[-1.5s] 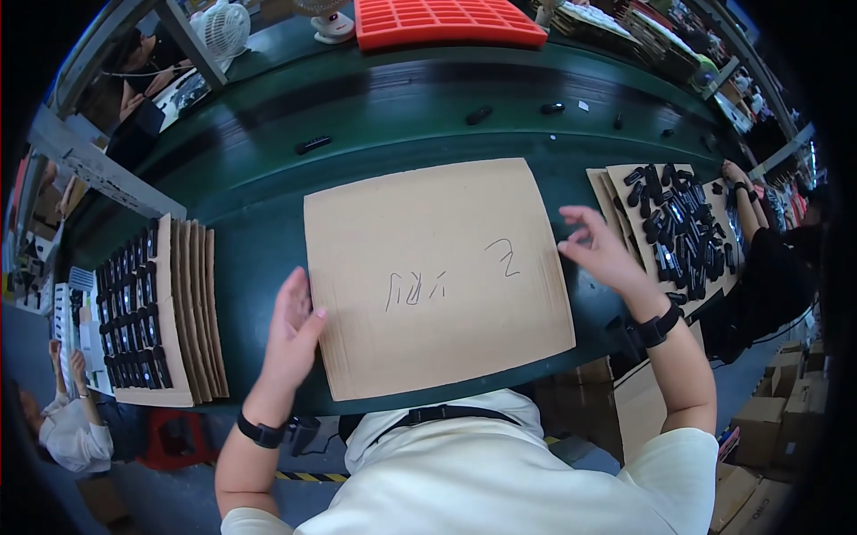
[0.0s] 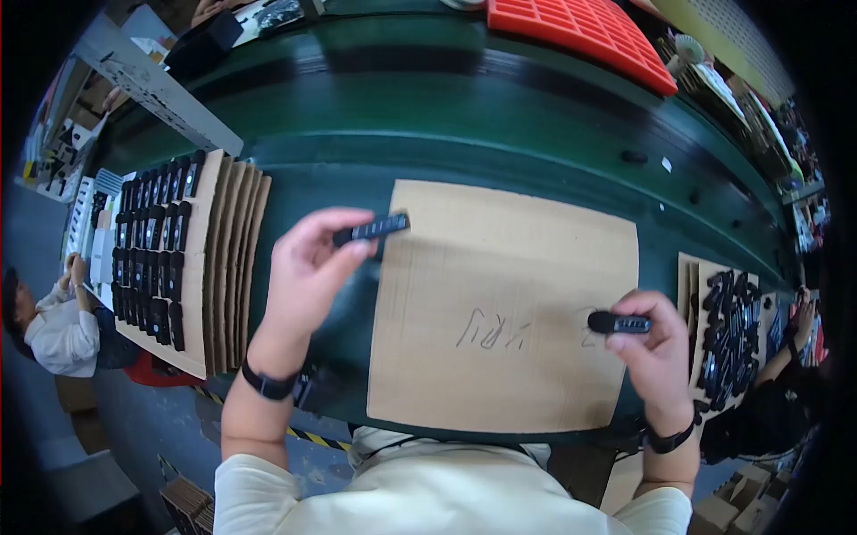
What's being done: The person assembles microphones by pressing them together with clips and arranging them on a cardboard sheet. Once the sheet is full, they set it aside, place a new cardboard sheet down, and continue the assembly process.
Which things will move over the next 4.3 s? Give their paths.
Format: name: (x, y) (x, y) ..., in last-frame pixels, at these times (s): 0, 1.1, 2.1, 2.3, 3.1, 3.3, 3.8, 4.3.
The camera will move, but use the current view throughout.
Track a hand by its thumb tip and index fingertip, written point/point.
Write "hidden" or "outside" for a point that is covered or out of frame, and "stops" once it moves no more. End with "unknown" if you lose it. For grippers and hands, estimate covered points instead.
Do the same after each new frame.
black clip-on microphone: (371, 230) (448, 409) (472, 406) (468, 408) (411, 201) (413, 216) (413, 218) (415, 207)
black clip-on microphone: (620, 322) (527, 403) (499, 405) (487, 412) (440, 205) (436, 223) (437, 224) (437, 207)
left hand: (368, 248)/(367, 215) (445, 413)/(447, 394) (454, 405)/(470, 390) (453, 405)/(467, 389) (402, 224)/(402, 216) (408, 243)/(407, 233) (411, 249)/(415, 218) (412, 236)/(428, 185)
right hand: (606, 336)/(615, 304) (511, 409)/(519, 389) (508, 406)/(514, 392) (490, 408)/(491, 397) (463, 221)/(458, 204) (459, 251)/(447, 233) (458, 252)/(446, 212) (455, 237)/(443, 189)

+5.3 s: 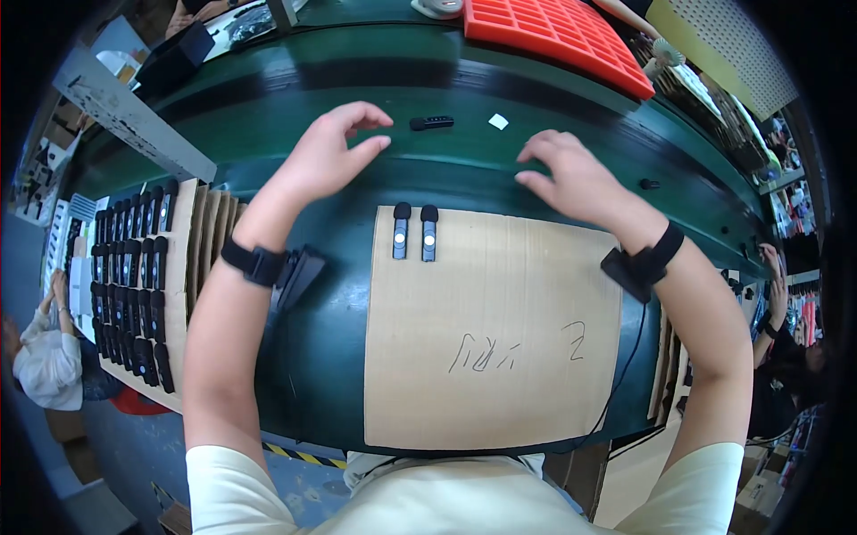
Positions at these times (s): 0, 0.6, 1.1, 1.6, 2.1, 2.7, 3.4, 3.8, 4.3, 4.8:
black clip-on microphone: (431, 123) (412, 124) (443, 213) (473, 332) (466, 338) (482, 345) (485, 333) (483, 287) (466, 283) (469, 280)
black clip-on microphone: (567, 163) (539, 152) (586, 267) (570, 349) (565, 352) (563, 357) (519, 348) (512, 279) (497, 296) (501, 283)
left hand: (389, 145)/(387, 123) (401, 131)/(402, 115) (433, 230)/(435, 194) (453, 351)/(465, 312) (451, 352)/(457, 319) (457, 349)/(476, 323) (469, 344)/(492, 323) (467, 307)/(481, 289) (451, 322)/(464, 305) (454, 304)/(471, 275)
right hand: (531, 180)/(527, 157) (551, 158)/(546, 144) (569, 288)/(577, 252) (541, 360)/(559, 329) (534, 365)/(550, 335) (542, 365)/(557, 334) (521, 347)/(519, 322) (525, 295)/(522, 275) (510, 331)/(503, 311) (505, 310)/(498, 263)

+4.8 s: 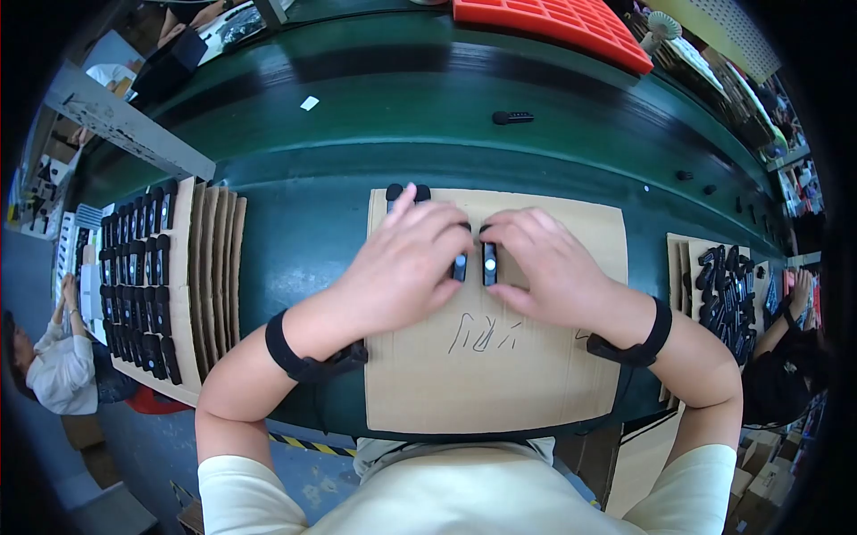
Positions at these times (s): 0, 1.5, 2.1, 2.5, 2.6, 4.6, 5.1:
black clip-on microphone: (459, 257) (446, 206) stops
black clip-on microphone: (489, 257) (474, 207) stops
black clip-on microphone: (513, 118) (452, 112) (396, 199) (417, 217) (418, 218) (505, 213) (505, 213)
black clip-on microphone: (684, 175) (684, 175) (684, 175) (684, 175) (684, 175) (684, 175) (569, 130)
left hand: (450, 284)/(464, 254) (369, 163)/(362, 138) (425, 241)/(437, 198) (426, 256)/(447, 221) (426, 256)/(447, 223) (464, 339)/(466, 307) (470, 334)/(472, 302)
right hand: (503, 289)/(492, 240) (475, 118)/(471, 102) (484, 231)/(469, 197) (493, 256)/(484, 214) (492, 257)/(483, 215) (526, 249)/(522, 222) (578, 140)/(575, 127)

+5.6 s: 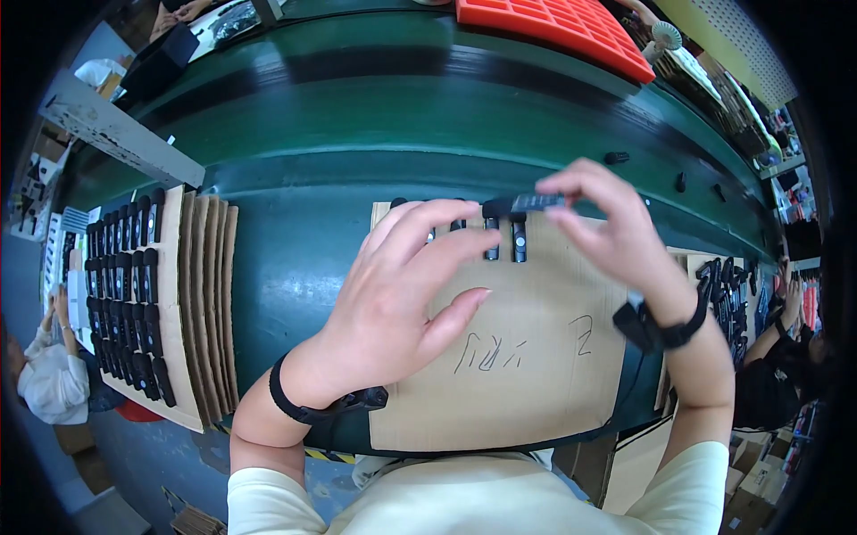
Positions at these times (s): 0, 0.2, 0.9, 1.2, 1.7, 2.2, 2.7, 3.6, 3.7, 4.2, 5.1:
black clip-on microphone: (524, 205) (516, 296) (514, 312) (517, 314) (556, 250) (547, 248) (547, 237) stops
black clip-on microphone: (616, 158) (616, 158) (616, 158) (616, 158) (616, 158) (616, 158) (616, 158) (522, 281) (523, 312) (524, 337) (512, 352)
left hand: (477, 296)/(489, 252) (482, 310)/(495, 267) (474, 319)/(490, 294) (484, 321)/(490, 295) (486, 342)/(491, 305) (471, 357)/(478, 325) (470, 360)/(478, 325) (484, 311)/(495, 259) (485, 328)/(503, 283) (486, 347)/(507, 316) (480, 335)/(487, 329)
right hand: (555, 216)/(547, 189) (534, 306)/(532, 266) (515, 330)/(522, 286) (514, 326)/(527, 291) (564, 268)/(567, 240) (556, 281)/(552, 260) (559, 200)/(555, 174) (552, 291)/(546, 260) (546, 327)/(548, 292) (534, 352)/(551, 317) (519, 364)/(529, 334)

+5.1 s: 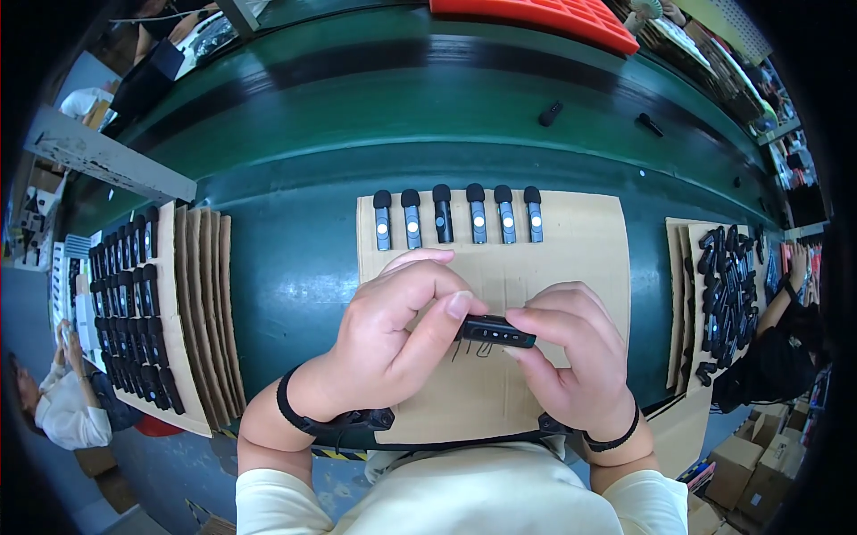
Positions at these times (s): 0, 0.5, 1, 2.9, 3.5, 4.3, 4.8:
black clip-on microphone: (495, 332) (503, 329) (569, 231) (560, 215) stops
black clip-on microphone: (550, 114) (550, 114) (550, 114) (435, 107) (433, 95) (469, 485) (500, 461)
black clip-on microphone: (649, 124) (649, 124) (649, 124) (592, 106) (647, 197) (552, 532) (586, 481)
left hand: (464, 317)/(471, 311) (482, 341)/(493, 314) (477, 338)/(481, 332) (408, 106)/(391, 99) (422, 112)/(417, 98) (459, 464)/(464, 452) (479, 444)/(485, 427)
right hand: (511, 346)/(514, 312) (510, 348)/(521, 315) (581, 253)/(585, 234) (589, 113)/(589, 100) (646, 214)/(647, 198) (538, 450)/(553, 436) (542, 433)/(559, 417)

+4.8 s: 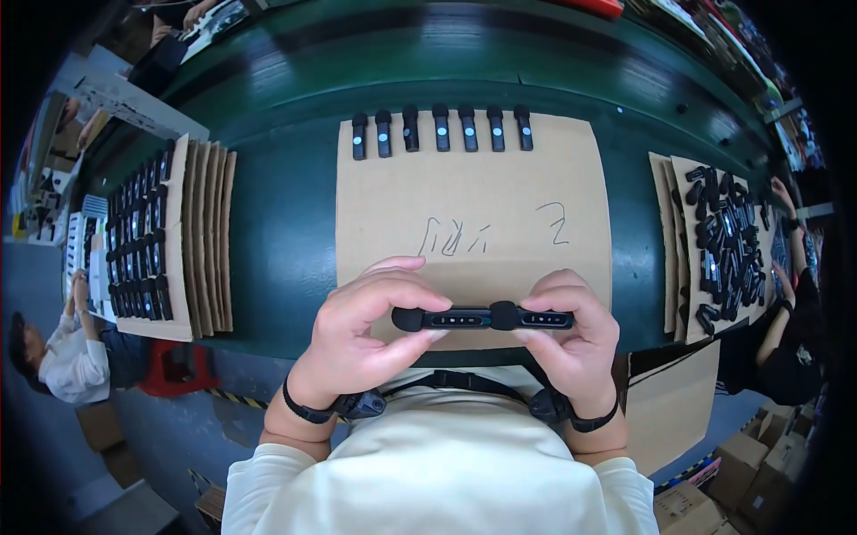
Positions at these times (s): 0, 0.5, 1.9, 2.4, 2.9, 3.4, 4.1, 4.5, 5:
black clip-on microphone: (442, 318) (463, 324) (450, 198) (456, 186) (526, 224) (583, 165) (576, 136) stops
black clip-on microphone: (532, 317) (563, 341) (567, 147) (553, 144) (560, 131) stops
left hand: (439, 333)/(440, 305) (453, 331)/(468, 311) (440, 228)/(450, 196) (449, 220)/(454, 189) (484, 244)/(513, 224) (541, 170)/(553, 132) (548, 163)/(552, 118) (549, 163)/(552, 121) (556, 154)/(554, 110)
right hand: (512, 334)/(526, 307) (545, 340)/(566, 312) (580, 171)/(578, 148) (569, 183)/(565, 165) (552, 203)/(542, 180) (583, 162)/(576, 144) (569, 131)/(567, 125) (567, 131)/(564, 122) (580, 102)/(580, 91)

